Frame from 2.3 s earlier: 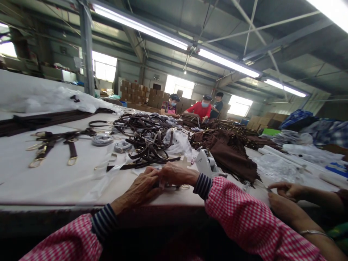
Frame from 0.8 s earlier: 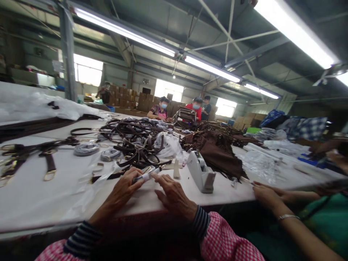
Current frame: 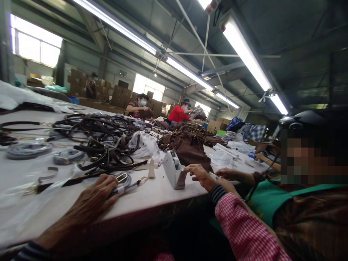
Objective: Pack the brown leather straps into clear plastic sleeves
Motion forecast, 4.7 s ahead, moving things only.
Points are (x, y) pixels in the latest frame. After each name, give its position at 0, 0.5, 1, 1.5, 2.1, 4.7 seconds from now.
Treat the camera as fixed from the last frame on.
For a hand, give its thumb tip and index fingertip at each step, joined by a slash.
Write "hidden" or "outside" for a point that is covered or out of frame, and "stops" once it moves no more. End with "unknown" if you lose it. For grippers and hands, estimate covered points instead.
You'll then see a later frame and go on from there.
coiled strap in plastic sleeve: (121, 183) (120, 178) (119, 174) (113, 174) (114, 175) (108, 178)
left hand: (120, 192)/(118, 192) (118, 184)/(117, 185) (115, 179)/(113, 182) (113, 178)/(111, 182) (112, 180)/(110, 183) unknown
right hand: (186, 168)/(186, 170) (187, 171)/(189, 174) (177, 184)/(181, 189) (116, 177)/(120, 182) (113, 176)/(120, 182) (116, 181)/(117, 176)

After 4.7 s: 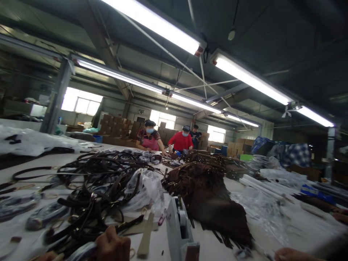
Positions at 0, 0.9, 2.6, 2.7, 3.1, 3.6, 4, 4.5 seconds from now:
brown leather strap with buckle: hidden hidden (115, 240) (115, 240) (115, 240) (115, 240) (115, 240) (101, 240)
right hand: (94, 257)/(97, 247) (108, 178)/(113, 182) outside outside outside unknown

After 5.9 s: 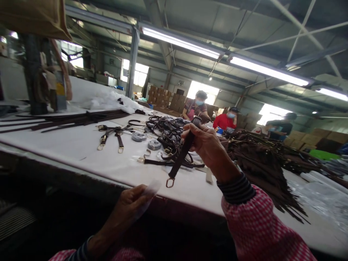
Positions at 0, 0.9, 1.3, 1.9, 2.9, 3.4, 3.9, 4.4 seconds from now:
clear plastic sleeve: (144, 202) (142, 202) (141, 209) (149, 206) (141, 211) (134, 221) (150, 199) (149, 194)
brown leather strap with buckle: (184, 151) (171, 150) (175, 157) (179, 157) (169, 179) (173, 175) (177, 175) (176, 172)
left hand: (157, 192)/(152, 202) (154, 197)/(153, 200) (159, 190)/(157, 199) (164, 183)/(166, 188) (162, 206)/(159, 208) (164, 208)/(165, 203) (165, 208)/(156, 211) (164, 197)/(154, 200)
right hand: (188, 124)/(188, 129) (176, 123)/(177, 129) (183, 128)/(182, 133) (179, 150)/(175, 148) (179, 157)/(172, 162) (177, 170)/(173, 170) (178, 181)/(173, 178) (168, 179)/(167, 180)

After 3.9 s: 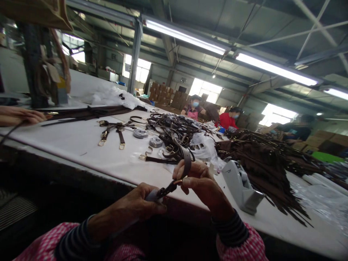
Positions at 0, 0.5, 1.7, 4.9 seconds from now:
brown leather strap with buckle: (181, 174) (179, 172) (180, 166) hidden
left hand: (167, 208)/(158, 210) (165, 196)/(155, 199) (177, 205)/(172, 202) unknown
right hand: (182, 181)/(177, 178) (171, 179)/(170, 180) (167, 177)/(168, 184) unknown

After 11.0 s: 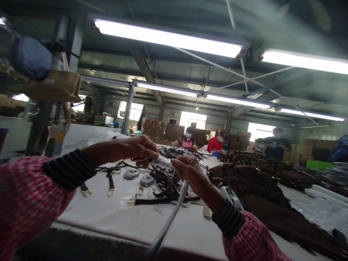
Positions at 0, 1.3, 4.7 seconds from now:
clear plastic sleeve: (183, 193) (170, 188) (155, 185)
brown leather strap with buckle: (183, 193) (170, 188) (155, 185)
left hand: (161, 156)/(155, 163) (151, 181)/(156, 187) unknown
right hand: (170, 159)/(178, 170) (167, 170)/(167, 169) (165, 231)/(161, 247)

